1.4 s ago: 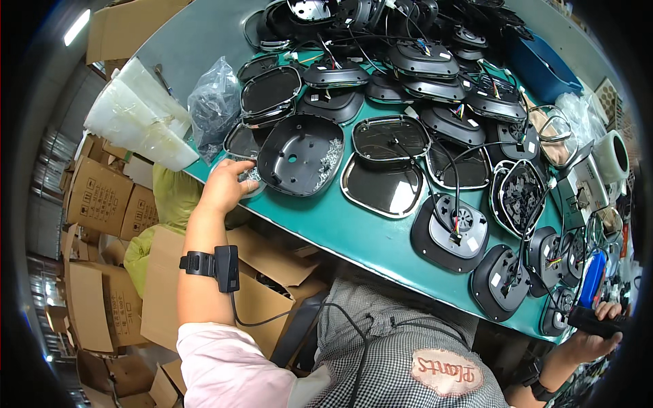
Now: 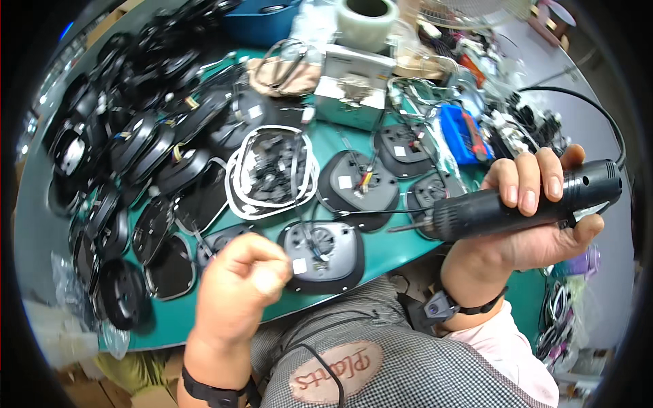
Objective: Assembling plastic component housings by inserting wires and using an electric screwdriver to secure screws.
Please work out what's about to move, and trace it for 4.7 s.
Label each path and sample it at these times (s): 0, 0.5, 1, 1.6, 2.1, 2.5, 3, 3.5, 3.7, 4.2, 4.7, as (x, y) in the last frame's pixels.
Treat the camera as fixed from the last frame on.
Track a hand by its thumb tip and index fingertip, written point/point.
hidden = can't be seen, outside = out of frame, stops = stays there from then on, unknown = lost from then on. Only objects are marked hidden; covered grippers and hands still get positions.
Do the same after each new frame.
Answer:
black electric screwdriver: (522, 202) (534, 191) (523, 178) (466, 87) (428, 77) (424, 72) (408, 71) (408, 73) (422, 81) (493, 97) (479, 101)
black plastic housing with wires: (405, 150) (405, 150) (405, 150) (410, 151) (405, 153) (402, 155) (399, 161) (394, 165) (400, 161) (409, 145) (409, 145)
small silver screws: hidden hidden hidden hidden hidden hidden hidden hidden hidden (369, 150) (377, 164)
left hand: (279, 269)/(279, 262) (431, 226)/(429, 223) (440, 210)/(436, 210) (392, 165)/(387, 143) (394, 178)/(392, 153) (393, 180)/(390, 155) (396, 178)/(388, 164) (390, 180)/(384, 165) (393, 179)/(389, 158) (343, 112)/(384, 131) (349, 122)/(395, 142)
right hand: (596, 234)/(577, 144) (590, 202)/(568, 143) (575, 177)/(548, 131) (513, 60)/(487, 52) (422, 53)/(423, 53) (416, 61)/(409, 53) (385, 89)/(389, 69) (381, 92)/(390, 70) (403, 74)/(408, 74) (551, 94)/(505, 53) (530, 93)/(484, 61)

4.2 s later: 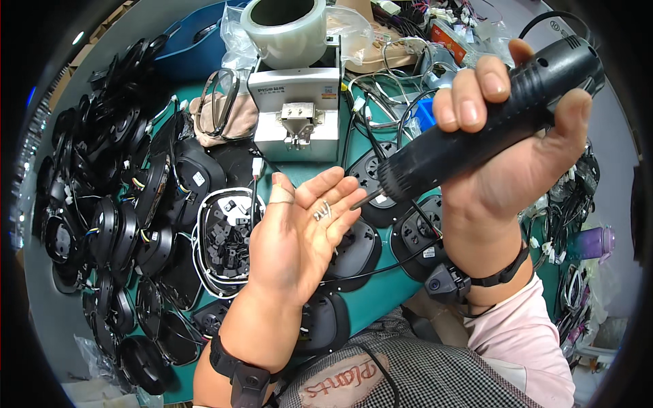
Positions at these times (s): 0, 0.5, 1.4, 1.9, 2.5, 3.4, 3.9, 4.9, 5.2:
black electric screwdriver: (490, 122) (466, 136) (504, 144) (510, 78) (443, 58) (435, 57) (428, 64) (520, 165) (437, 285)
black plastic housing with wires: (382, 186) (382, 186) (382, 186) (391, 170) (385, 177) (386, 178) (386, 178) (381, 185) (381, 185)
small silver screws: (322, 212) (331, 235) hidden hidden hidden hidden hidden hidden (289, 322)
left hand: (277, 172)/(339, 177) (281, 195)/(353, 192) (376, 209)/(387, 230) (402, 190)/(389, 157) (402, 204)/(393, 173) (402, 207)/(395, 173) (403, 205)/(395, 172) (263, 214)/(313, 224) (225, 297)/(298, 274)
right hand: (586, 114)/(504, 37) (555, 117)/(468, 57) (582, 124)/(530, 75) (555, 60)/(512, 36) (433, 48)/(425, 39) (405, 71)/(407, 52) (394, 83)/(394, 55) (629, 184)/(567, 78) (578, 292)/(493, 175)

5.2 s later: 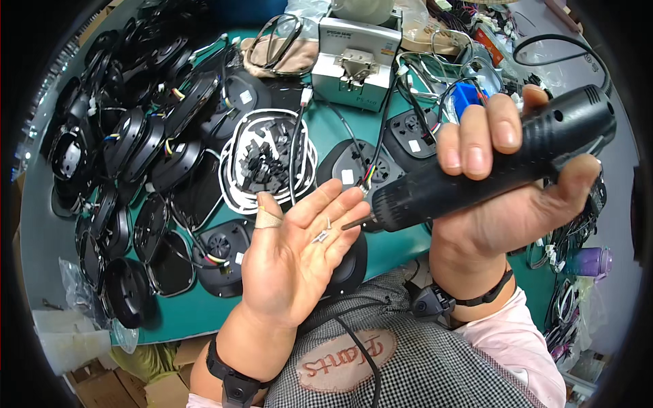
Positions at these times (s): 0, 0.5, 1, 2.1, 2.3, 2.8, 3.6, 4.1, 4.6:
black electric screwdriver: (495, 163) (443, 227) (423, 254) (506, 288) (503, 283) (508, 258) (478, 196) (461, 178) (475, 194)
left hand: (261, 193)/(342, 185) (315, 276)/(332, 259) (307, 285)/(323, 285) (375, 307)/(383, 305) (343, 300)/(360, 286) (319, 292)/(309, 257) (131, 172)/(116, 151) (139, 156)/(123, 143) (125, 156)/(114, 151)
right hand: (596, 178)/(528, 73) (557, 244)/(479, 134) (548, 276)/(472, 167) (588, 308)/(571, 224) (588, 301)/(571, 220) (587, 274)/(562, 199) (551, 200)/(510, 134) (529, 169)/(482, 115) (544, 186)/(496, 125)

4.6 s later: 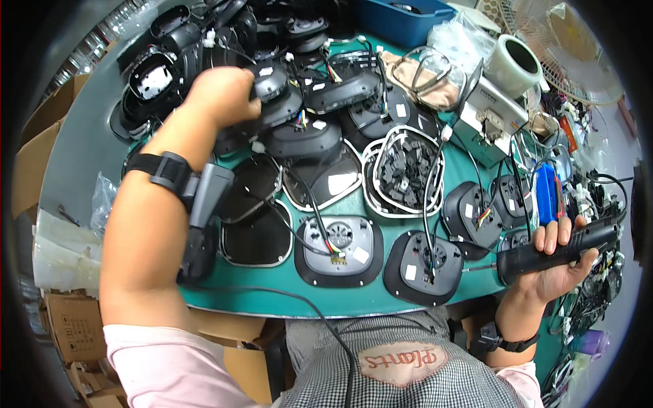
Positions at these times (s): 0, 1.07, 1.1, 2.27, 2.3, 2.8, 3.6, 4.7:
black electric screwdriver: (558, 251) (499, 292) (492, 293) (254, 325) (253, 325) (297, 278) (282, 294) (314, 292)
black plastic housing with wires: (261, 83) (266, 273) (266, 272) (266, 271) (266, 272) (267, 269) (252, 281) (252, 281)
left hand: (252, 101)/(240, 90) (276, 310)/(265, 283) (280, 306)/(269, 279) (286, 306)/(267, 278) (287, 306)/(268, 278) (288, 306)/(269, 277) (215, 301)/(268, 279) (275, 320)/(286, 315)
right hand: (595, 255)/(581, 212) (572, 312)/(545, 244) (568, 318)/(539, 244) (265, 372)/(247, 283) (266, 373)/(247, 285) (324, 314)/(288, 240) (327, 347)/(240, 246) (378, 330)/(293, 239)

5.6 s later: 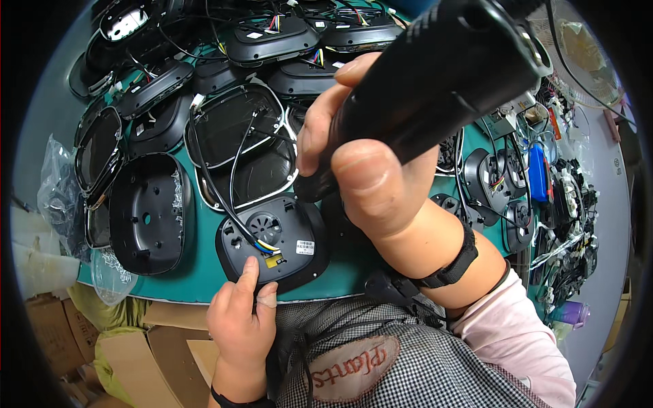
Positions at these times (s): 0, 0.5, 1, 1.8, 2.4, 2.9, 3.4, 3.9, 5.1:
black electric screwdriver: (418, 92) (326, 96) (380, 109) (296, 260) (336, 232) (323, 237) (147, 185) (114, 199) (305, 260)
black plastic housing with wires: (271, 243) (271, 247) (269, 245) (247, 256) (247, 256) (247, 256) (267, 248) (263, 245) (277, 232)
small silver screws: hidden hidden hidden (237, 314) (251, 287) hidden hidden hidden (226, 306)
left hand: (272, 286)/(253, 260) (277, 287)/(260, 261) (275, 283)/(260, 260) (169, 306)/(237, 247) (236, 286)/(246, 279) (245, 292)/(255, 289) (254, 284)/(226, 258) (262, 283)/(230, 255) (176, 301)/(230, 258)
right hand: (354, 173)/(339, 57) (242, 212)/(246, 109) (353, 113)/(354, 67) (543, 305)/(237, 104) (588, 237)/(311, 44) (587, 241)/(277, 45) (102, 165)/(112, 95) (107, 253)/(109, 156) (610, 310)/(207, 46)

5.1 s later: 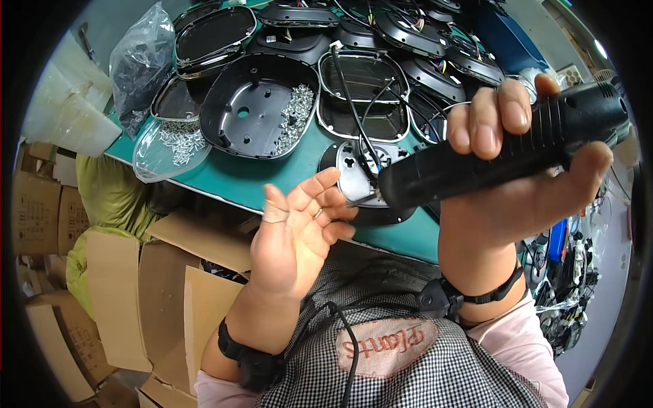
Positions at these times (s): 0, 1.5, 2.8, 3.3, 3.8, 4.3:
black electric screwdriver: (505, 146) (516, 193) (476, 201) (547, 193) (584, 235) (578, 249)
black plastic housing with wires: (362, 178) (362, 178) (358, 173) (367, 181) (367, 179) (397, 183)
left hand: (271, 183)/(337, 173) (335, 210)/(333, 170) (337, 226)/(349, 189) (338, 226)/(348, 188) (346, 229)/(350, 187) (403, 200)/(409, 179)
right hand: (610, 172)/(539, 61) (598, 221)/(553, 118) (410, 298)/(413, 170) (591, 224)/(557, 138) (616, 265)/(606, 200) (595, 248)/(592, 222)

